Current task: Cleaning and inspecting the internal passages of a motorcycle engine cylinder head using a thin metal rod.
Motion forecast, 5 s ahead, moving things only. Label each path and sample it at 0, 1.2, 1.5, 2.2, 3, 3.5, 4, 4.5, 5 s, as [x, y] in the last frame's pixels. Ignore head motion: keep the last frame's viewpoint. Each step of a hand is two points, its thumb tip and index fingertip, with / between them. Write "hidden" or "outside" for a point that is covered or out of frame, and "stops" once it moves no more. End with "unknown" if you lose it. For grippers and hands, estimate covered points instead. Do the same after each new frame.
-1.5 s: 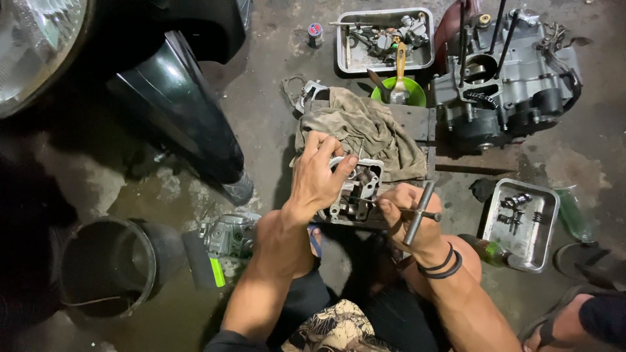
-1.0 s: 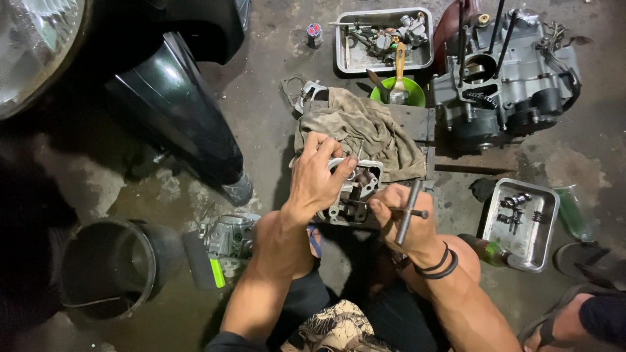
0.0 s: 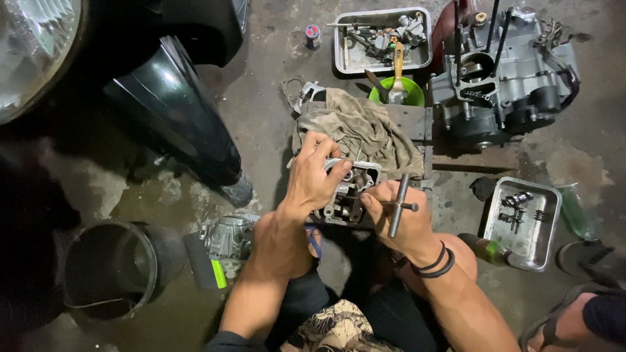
metal T-handle rod tool: [385, 202] [381, 188] [382, 187] [382, 184] [383, 182] stops
right hand: [368, 190]/[369, 204] [358, 186]/[359, 189] [358, 186]/[360, 191] [359, 185]/[360, 187] [362, 180]/[365, 186] [365, 177]/[368, 182] [362, 176]/[368, 185] stops

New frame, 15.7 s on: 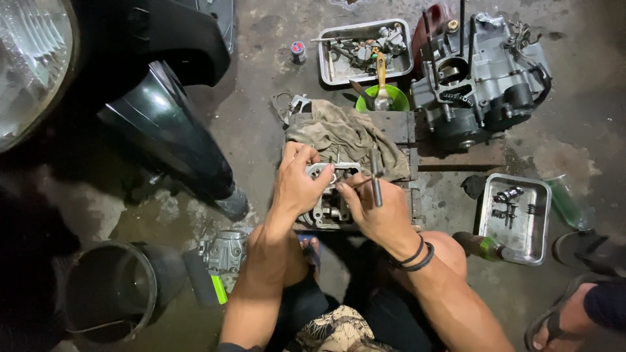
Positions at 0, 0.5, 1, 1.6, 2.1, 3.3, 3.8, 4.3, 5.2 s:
left hand: [333, 169]/[316, 163] [333, 169]/[317, 164] [333, 168]/[316, 163] [333, 167]/[317, 163] [333, 167]/[317, 163] [321, 157]/[310, 161] [322, 160]/[309, 158] [323, 167]/[311, 161] [323, 158]/[311, 160]

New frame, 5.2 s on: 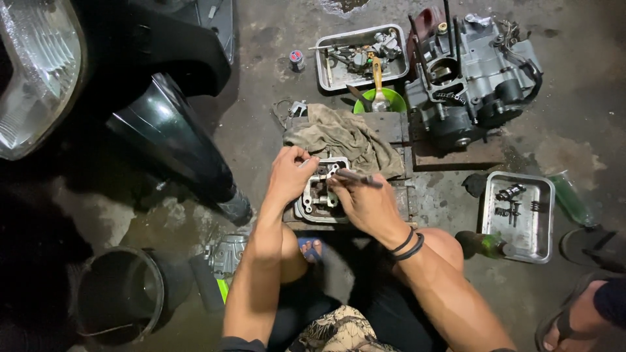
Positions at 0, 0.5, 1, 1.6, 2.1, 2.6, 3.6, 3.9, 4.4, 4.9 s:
metal T-handle rod tool: [350, 182] [347, 181] [347, 180] [344, 181] [346, 179] [342, 177] [393, 159] [394, 150] [388, 152] [393, 155]
left hand: [318, 161]/[308, 163] [318, 164]/[308, 163] [316, 164]/[306, 164] [317, 164]/[307, 164] [318, 164]/[308, 164] [319, 162]/[309, 162] [312, 151]/[309, 158] [314, 150]/[316, 150] [333, 160]/[332, 154] [327, 158]/[326, 155]
right hand: [337, 185]/[337, 186] [337, 184]/[336, 187] [331, 182]/[333, 187] [330, 183]/[333, 191] [331, 179]/[336, 189] [330, 186]/[334, 189] [384, 148]/[373, 161] [402, 136]/[389, 149] [404, 136]/[391, 147] [366, 157]/[362, 152]

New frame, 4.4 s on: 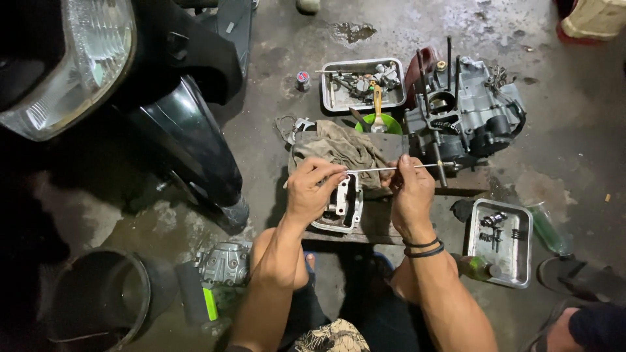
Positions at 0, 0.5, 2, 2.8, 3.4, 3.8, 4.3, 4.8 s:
metal T-handle rod tool: [394, 168] [399, 171] [398, 186] [392, 182] [388, 191] [387, 192] [376, 212] [367, 207]
left hand: [345, 172]/[345, 167] [339, 170]/[339, 168] [335, 174]/[331, 175] [304, 156]/[301, 159] [321, 166]/[306, 165] [334, 168]/[317, 172] [334, 182]/[320, 172] [332, 180]/[320, 174]
right hand: [407, 156]/[394, 165] [373, 172]/[369, 167] [369, 179]/[366, 173] [378, 178]/[374, 172] [372, 180]/[364, 177] [370, 182]/[364, 179] [359, 204]/[351, 204] [352, 202]/[350, 205]

